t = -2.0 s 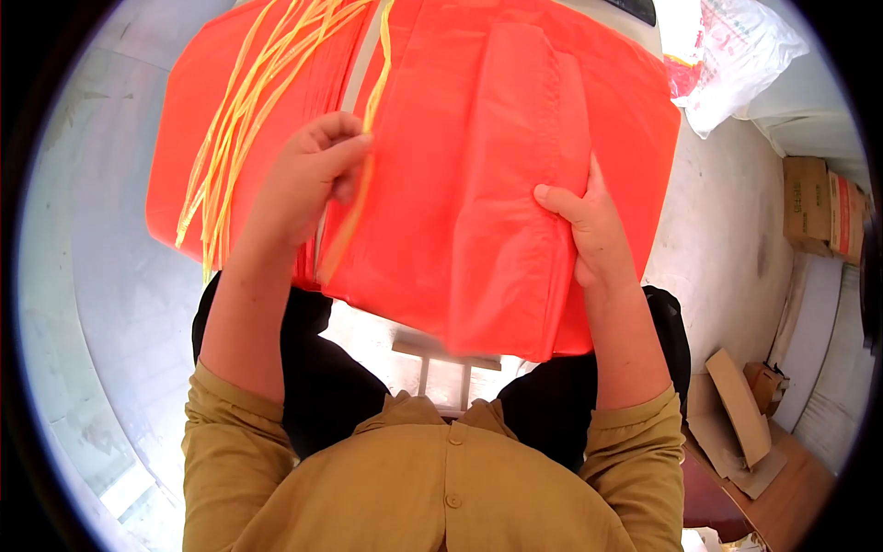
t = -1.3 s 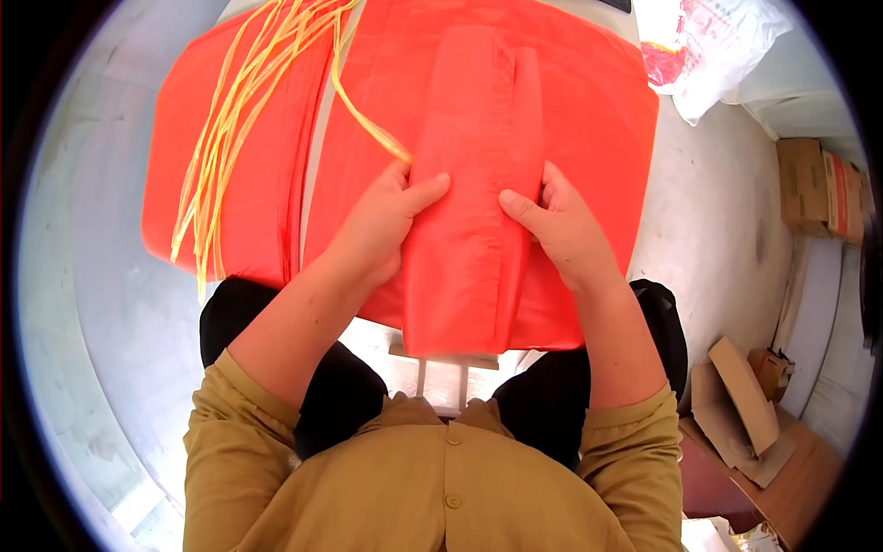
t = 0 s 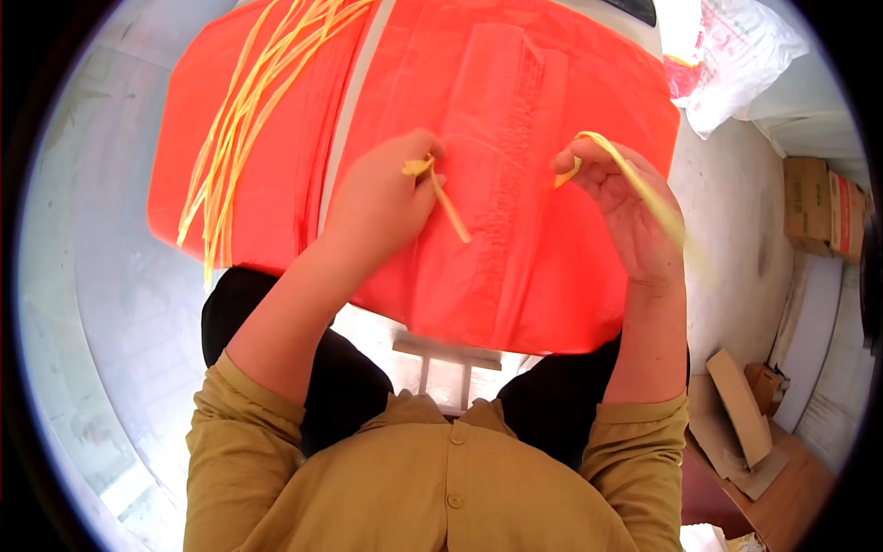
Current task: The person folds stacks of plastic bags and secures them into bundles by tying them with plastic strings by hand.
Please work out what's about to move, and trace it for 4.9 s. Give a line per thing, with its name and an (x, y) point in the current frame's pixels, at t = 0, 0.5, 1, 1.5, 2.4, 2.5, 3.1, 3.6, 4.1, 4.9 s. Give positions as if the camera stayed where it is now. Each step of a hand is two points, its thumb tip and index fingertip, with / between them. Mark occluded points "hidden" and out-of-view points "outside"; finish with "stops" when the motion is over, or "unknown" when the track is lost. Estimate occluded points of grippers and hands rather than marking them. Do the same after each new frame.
folded bundle of red plastic bags: (494, 186) (494, 186) (494, 186) (494, 186) (494, 186) (494, 186) (494, 186) (494, 186) (488, 187) (494, 221)
yellow plastic string: (564, 177) (565, 178) (539, 153) (443, 156) (484, 167) (479, 166) (485, 181) (479, 169) (480, 163) (491, 207)
left hand: (441, 171)/(433, 156) (447, 162)/(437, 152) (464, 166)/(451, 159) (471, 208)/(492, 195) (458, 170)/(453, 165) (458, 167)/(452, 164) (464, 175)/(461, 168) (456, 170)/(456, 158) (437, 155)/(423, 152) (463, 201)/(450, 195)
right hand: (623, 160)/(574, 145) (584, 175)/(564, 150) (538, 173)/(524, 137) (482, 193)/(463, 175) (495, 177)/(494, 150) (499, 177)/(491, 153) (492, 190)/(495, 183) (497, 174)/(495, 167) (520, 172)/(525, 167) (514, 206)/(505, 215)

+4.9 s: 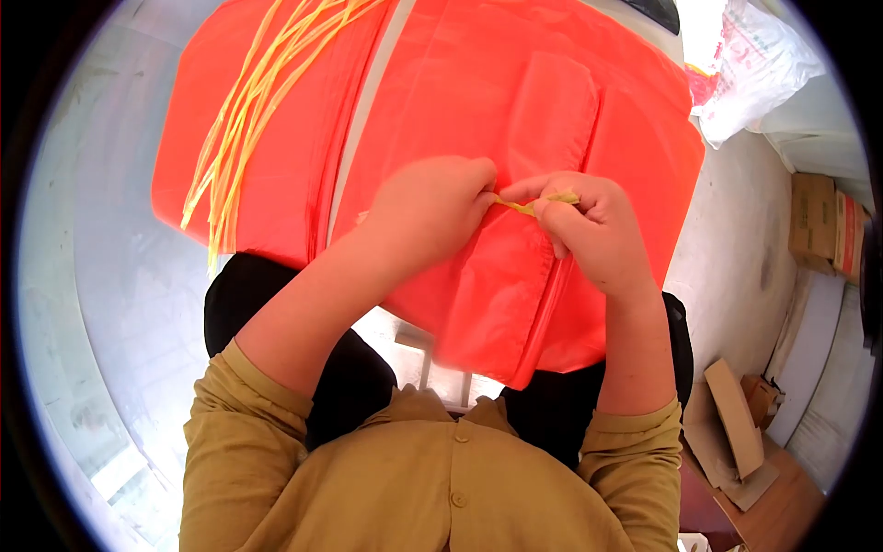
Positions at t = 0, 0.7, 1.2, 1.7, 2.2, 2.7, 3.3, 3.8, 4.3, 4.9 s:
folded bundle of red plastic bags: (517, 221) (520, 233) (522, 226) (522, 226) (522, 226) (522, 226) (522, 226) (522, 226) (542, 217) (561, 230)
yellow plastic string: (515, 206) (510, 198) (510, 194) (527, 191) (527, 191) (524, 189) (519, 196) (516, 199) (521, 202) (552, 204)
left hand: (485, 197)/(472, 190) (498, 211)/(490, 219) (502, 192)/(522, 171) (514, 190)/(508, 193) (513, 201)/(505, 193) (510, 187)/(503, 193) (515, 181)/(499, 194) (479, 165)/(469, 163) (488, 197)/(485, 176) (523, 207)/(519, 202)
right hand: (539, 207)/(529, 215) (518, 208)/(527, 210) (522, 191)/(523, 202) (524, 198)/(529, 189) (533, 196)/(527, 175) (531, 194)/(526, 168) (528, 202)/(523, 191) (540, 222)/(538, 217) (573, 211)/(602, 153) (599, 181)/(630, 119)

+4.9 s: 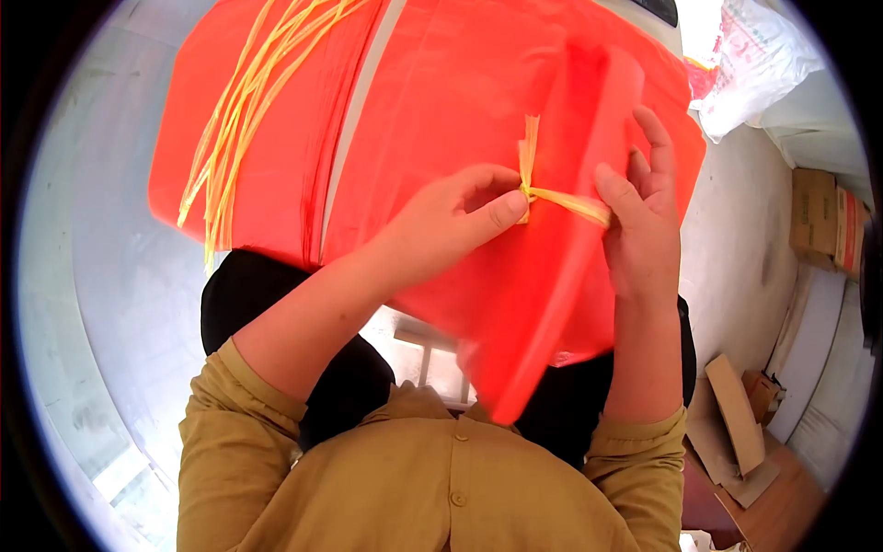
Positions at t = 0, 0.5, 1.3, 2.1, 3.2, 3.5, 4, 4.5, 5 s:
folded bundle of red plastic bags: (559, 221) (518, 205) (506, 197) stops
yellow plastic string: (549, 196) (519, 195) (506, 175) (505, 170) stops
left hand: (519, 198)/(516, 194) (492, 179)/(496, 190) (464, 163)/(483, 174) (462, 159)/(487, 171) (466, 162)/(483, 176) (459, 154)/(478, 170) stops
right hand: (598, 172)/(628, 109) (559, 214)/(566, 196) (550, 189)/(565, 138) (554, 169)/(569, 129) (552, 169)/(566, 132) (551, 169)/(565, 131) (552, 170)/(565, 131) (558, 177)/(563, 134) (560, 172)/(564, 130)

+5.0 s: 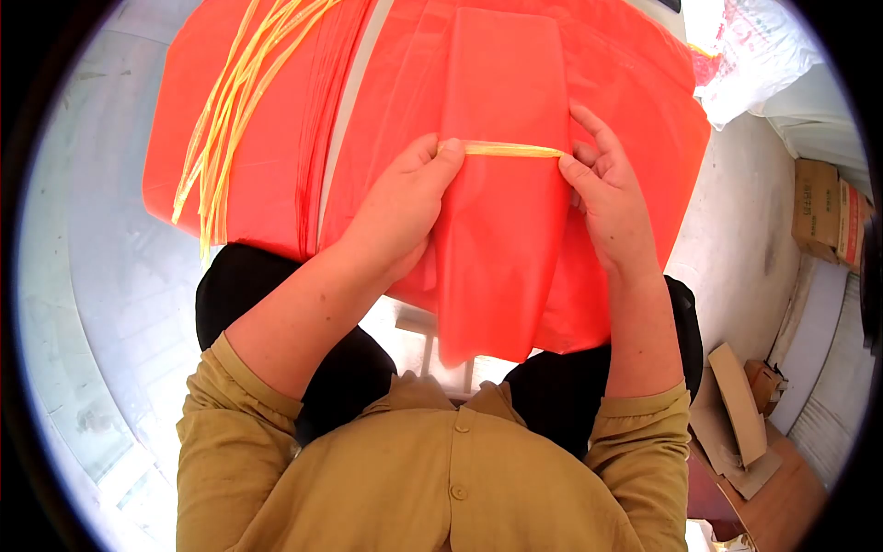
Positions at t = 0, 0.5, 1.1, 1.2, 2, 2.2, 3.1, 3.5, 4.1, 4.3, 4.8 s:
folded bundle of red plastic bags: (505, 179) (504, 179) (509, 179) (512, 176) (509, 173) (506, 177) (330, 128) (200, 137) (187, 147) stops
yellow plastic string: (508, 149) (506, 152) (509, 152) (512, 149) (503, 140) (505, 145) (331, 74) (177, 107) (183, 124) (187, 122) (180, 132)
left hand: (453, 137)/(474, 151) (456, 138)/(478, 153) (477, 153)/(484, 149) (488, 167)/(482, 150) (490, 192)/(480, 153) (484, 197)/(474, 154) (308, 143)/(317, 90) (170, 147)/(176, 128) (228, 164)/(207, 116) (229, 162)/(213, 114) (383, 202)/(404, 128)
right hand: (562, 156)/(565, 113) (557, 156)/(564, 110) (540, 166)/(555, 106) (546, 164)/(560, 105) (560, 145)/(572, 99) (565, 142)/(574, 100) (590, 125)/(573, 103) (589, 128)/(570, 105) (577, 135)/(559, 115) (532, 171)/(535, 127) (485, 242)/(468, 178)

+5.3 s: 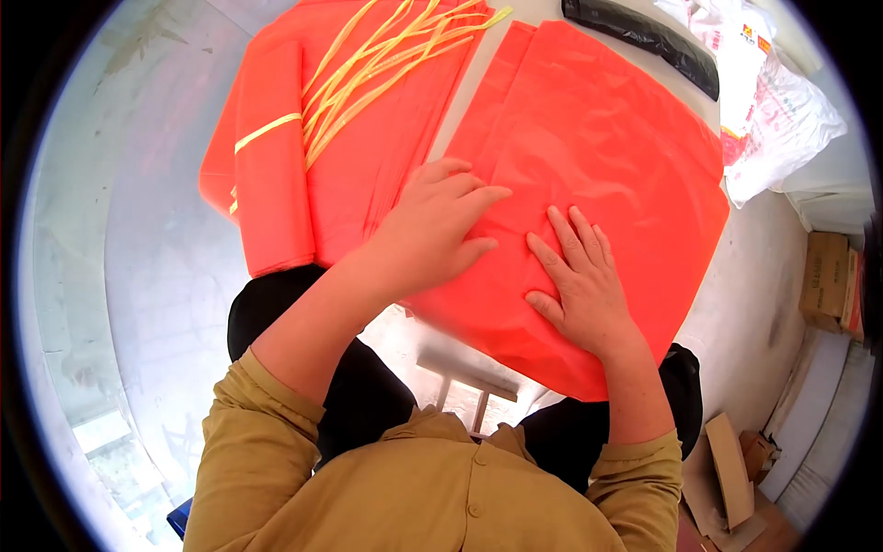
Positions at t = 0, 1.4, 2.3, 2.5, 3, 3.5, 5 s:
flat red plastic bags: (566, 184) (566, 184) (566, 184) (566, 184) (566, 184) (556, 185) (568, 211)
left hand: (482, 239)/(504, 189) (460, 217)/(466, 177) (477, 247)/(476, 185) (469, 246)/(472, 186) (465, 237)/(464, 191) (464, 240)/(464, 181) (494, 222)/(509, 223)
right hand: (535, 293)/(534, 238) (535, 297)/(536, 239) (534, 294)/(533, 239) (533, 293)/(532, 239) (530, 290)/(528, 235) (526, 281)/(520, 228) (557, 356)/(571, 274)

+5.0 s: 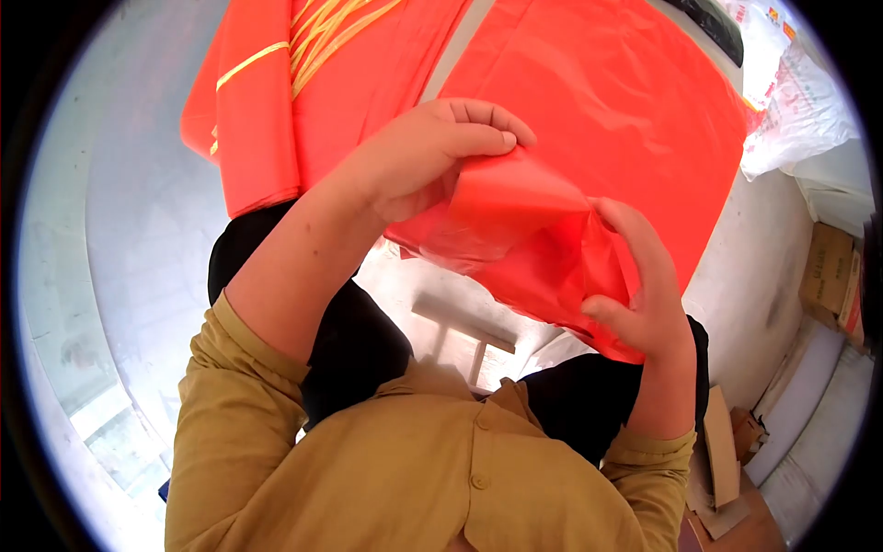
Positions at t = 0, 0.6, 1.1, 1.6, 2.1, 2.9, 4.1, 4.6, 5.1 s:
flat red plastic bags: (586, 145) (596, 152) (593, 153) (591, 150) (579, 157) (569, 172) (564, 162) (568, 145) (565, 143)
left hand: (510, 138)/(528, 141) (521, 112)/(538, 122) (522, 106)/(537, 118) (507, 120)/(522, 124) (476, 196)/(494, 141) (427, 234)/(442, 206) (478, 360)/(478, 356) (476, 357)/(475, 355) (470, 353)/(475, 350)
right hand: (578, 301)/(597, 206) (631, 265)/(631, 227) (589, 276)/(599, 261) (597, 290)/(594, 283) (573, 304)/(572, 302) (535, 330)/(528, 322) (586, 280)/(600, 230) (588, 218)/(606, 166) (600, 182)/(618, 132)

